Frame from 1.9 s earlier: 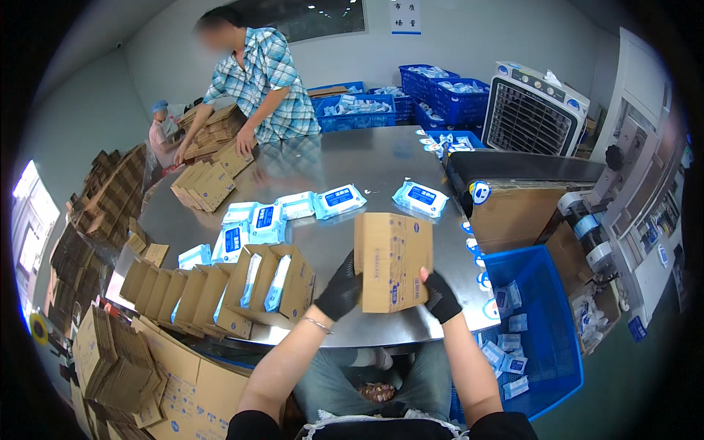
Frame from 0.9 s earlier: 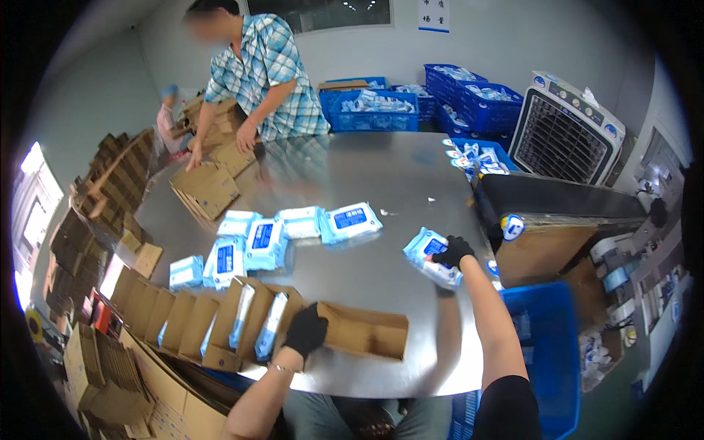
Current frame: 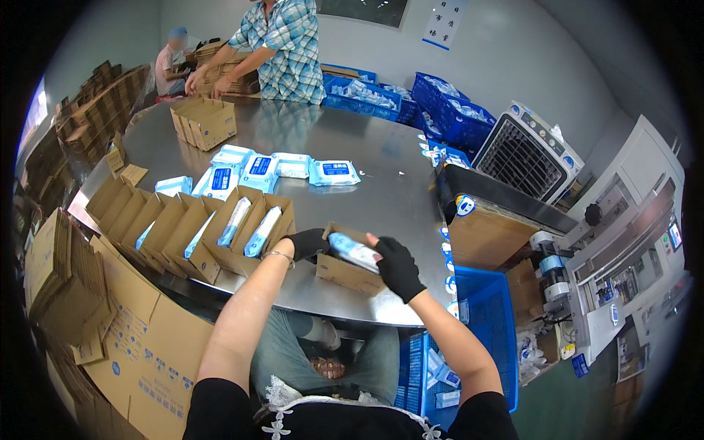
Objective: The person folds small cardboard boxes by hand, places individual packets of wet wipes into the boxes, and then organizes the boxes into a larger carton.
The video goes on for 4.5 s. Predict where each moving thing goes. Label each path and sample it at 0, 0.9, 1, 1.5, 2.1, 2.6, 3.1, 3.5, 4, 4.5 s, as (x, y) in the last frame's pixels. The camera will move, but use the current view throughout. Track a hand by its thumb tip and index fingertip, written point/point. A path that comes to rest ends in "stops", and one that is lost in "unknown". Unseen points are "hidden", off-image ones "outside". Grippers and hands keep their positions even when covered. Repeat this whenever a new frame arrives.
small cardboard box: (351, 267) (308, 252) (296, 249) stops
blue wet wipes packet: (354, 252) (309, 243) (301, 247) stops
small cardboard box: hidden hidden hidden hidden hidden (401, 272) (397, 286) (408, 275) (408, 266) (399, 267)
left hand: (327, 245)/(331, 241) (98, 261)/(94, 241) (53, 265)/(50, 242) (61, 276)/(61, 263) unknown
right hand: (372, 261)/(369, 238) (328, 252)/(313, 244) (326, 255)/(311, 242) (341, 241)/(340, 237) (395, 259)/(395, 250) (412, 249)/(393, 241) (401, 260)/(391, 255) (439, 265)/(438, 248) (441, 262)/(440, 249) (434, 261)/(425, 248)

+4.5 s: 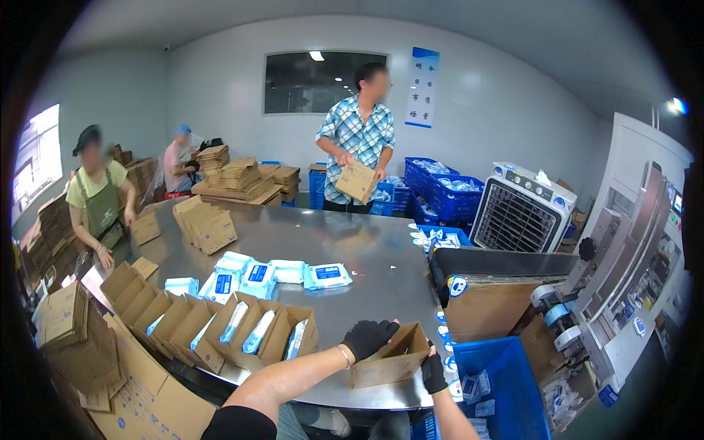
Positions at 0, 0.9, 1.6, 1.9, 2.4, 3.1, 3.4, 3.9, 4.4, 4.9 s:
small cardboard box: (292, 337) (292, 337) (292, 337) (292, 337) (292, 337) (292, 337) (292, 342) (247, 333) (177, 328) (179, 328)
blue wet wipes packet: (296, 339) (296, 339) (296, 339) (296, 339) (296, 339) (296, 339) (297, 342) (248, 334) hidden hidden
small cardboard box: (391, 356) (396, 359) (389, 345) (383, 348) (389, 356) (381, 339) (352, 359) (322, 353) (286, 360) (241, 352)
blue wet wipes packet: hidden hidden hidden hidden hidden hidden hidden (172, 282) (172, 282) (192, 275)
row of open cardboard boxes: (185, 324) (185, 324) (185, 324) (185, 324) (185, 324) (185, 324) (180, 323) (159, 312) (131, 295) (132, 295)
left hand: (389, 341)/(393, 323) (372, 328)/(379, 315) (378, 339)/(384, 322) (372, 355)/(383, 338) (392, 354)/(388, 326) (357, 348)/(356, 336) (319, 352)/(320, 337) (270, 353)/(274, 340) (225, 341)/(223, 339) (238, 360)/(241, 356)
right hand: (427, 346)/(419, 335) (394, 330)/(395, 329) (392, 333)/(401, 330) (390, 339)/(405, 330) (399, 357)/(429, 339) (412, 364)/(415, 348) (390, 364)/(391, 331) (356, 367)/(358, 353) (331, 370)/(328, 358) (225, 300)/(222, 285)

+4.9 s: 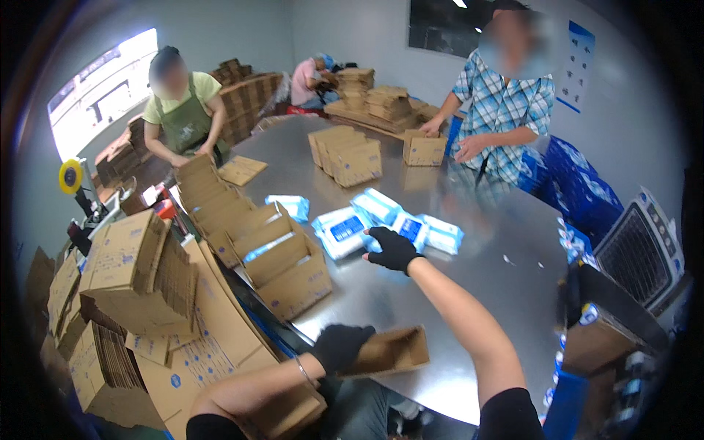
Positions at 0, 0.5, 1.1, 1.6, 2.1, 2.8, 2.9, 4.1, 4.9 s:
small cardboard box: (385, 352) (384, 362) (387, 352) (455, 388) (441, 353) (320, 305) stops
blue wet wipes packet: (343, 232) (359, 284) (500, 366) (506, 389) (448, 362) (311, 295) stops
small cardboard box: hidden hidden hidden hidden hidden (104, 268) (104, 268) (470, 393) (456, 392)
left hand: (361, 340)/(366, 335) (360, 351)/(366, 342) (371, 333)/(374, 327) (459, 356)/(463, 343) (414, 334)/(412, 325) (180, 263)/(179, 245) (155, 269)/(154, 245) (479, 372)/(471, 362) (462, 365)/(459, 352)
right hand: (365, 258)/(364, 237) (363, 309)/(357, 269) (480, 371)/(506, 342) (494, 387)/(513, 353) (480, 402)/(489, 389) (481, 410)/(483, 402) (482, 409)/(485, 399) (469, 377)/(481, 350) (476, 378)/(491, 353)

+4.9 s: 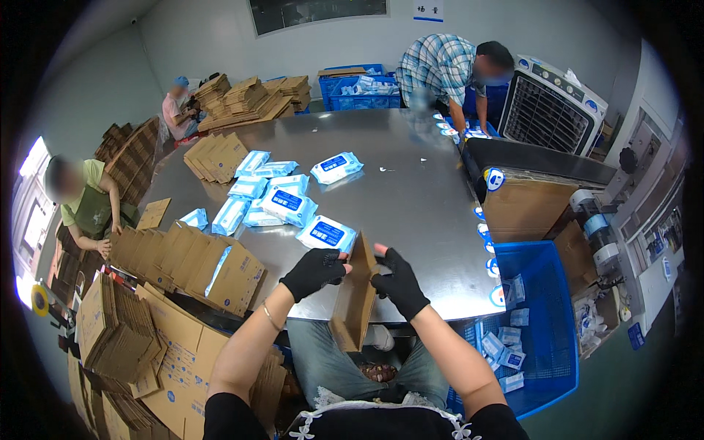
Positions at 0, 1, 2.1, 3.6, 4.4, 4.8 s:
small cardboard box: (355, 293) (345, 281) (357, 288) (312, 282) (283, 291) (250, 285)
blue wet wipes packet: hidden hidden hidden (317, 202) (273, 287) (238, 280)
left hand: (347, 267)/(345, 259) (340, 260)/(340, 240) (358, 288)/(343, 253) (278, 275)/(275, 267) (263, 301)/(250, 294) (119, 320)/(110, 301)
right hand: (370, 274)/(377, 247) (354, 272)/(364, 272) (369, 276)/(389, 254) (331, 210)/(333, 192) (296, 296)/(286, 288) (263, 274)/(256, 271)

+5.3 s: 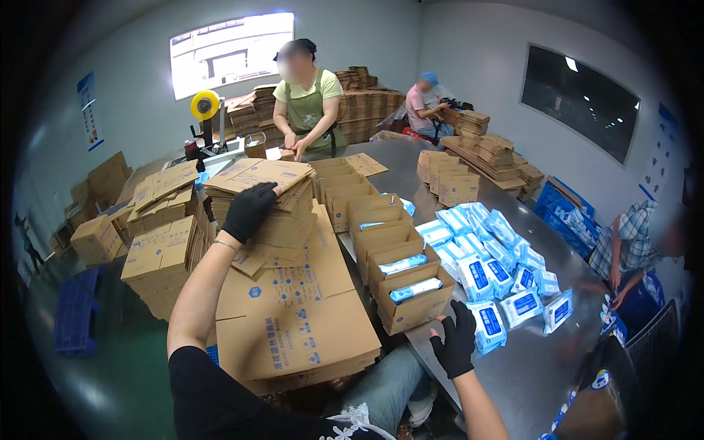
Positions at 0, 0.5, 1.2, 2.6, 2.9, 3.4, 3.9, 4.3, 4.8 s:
small cardboard box: (260, 177) (485, 374) (495, 409) (501, 389) (495, 380) (498, 383) (493, 382) (496, 380) (512, 345)
left hand: (272, 196)/(282, 185) (497, 306)/(494, 305) (496, 385)/(496, 377) (525, 375)/(523, 369) (524, 373)/(524, 359) (501, 395)/(527, 374) (496, 377)/(508, 346) (496, 375)/(509, 348) (462, 306)/(468, 312)
right hand: (435, 333)/(442, 320) (449, 364)/(500, 332) (516, 395)/(523, 379) (529, 395)/(528, 377) (522, 375)/(522, 374) (526, 374)/(535, 368) (498, 380)/(512, 376) (500, 378)/(514, 376) (508, 378)/(527, 358)

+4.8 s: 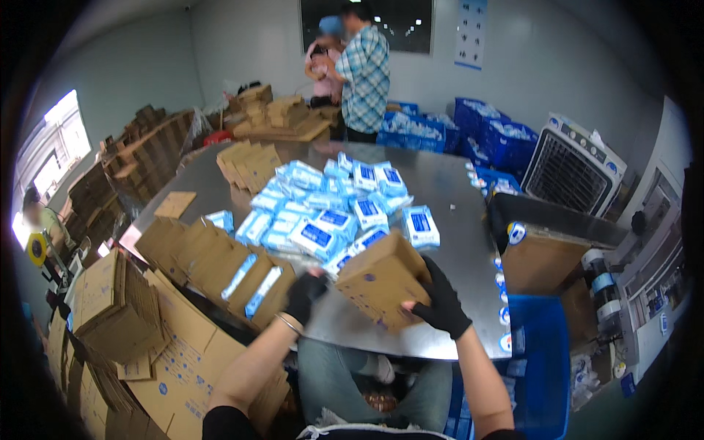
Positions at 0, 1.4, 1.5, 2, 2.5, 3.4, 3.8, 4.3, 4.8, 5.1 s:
small cardboard box: (385, 280) (368, 320) (370, 320) (387, 332) (374, 321) (307, 307) stops
blue wet wipes packet: hidden (442, 313) (434, 316) (388, 306) (370, 311) (296, 301) stops
small cardboard box: hidden (100, 285) (100, 285) (100, 285) (100, 285) (96, 291) (240, 265) (424, 325) (442, 312) (434, 312)
left hand: (321, 273)/(332, 273) (331, 301)/(331, 288) (336, 301)/(335, 286) (369, 302)/(364, 285) (341, 316)/(330, 298) (109, 300)/(111, 299) (158, 257)/(150, 250) (430, 296)/(427, 299) (416, 307)/(422, 292) (429, 295)/(429, 285)
right hand: (410, 308)/(414, 279) (440, 323)/(453, 293) (437, 325)/(447, 300) (405, 316)/(410, 283) (375, 338)/(373, 320) (336, 326)/(322, 295) (345, 343)/(357, 299) (426, 317)/(423, 299) (466, 295)/(475, 277) (455, 306)/(453, 297)

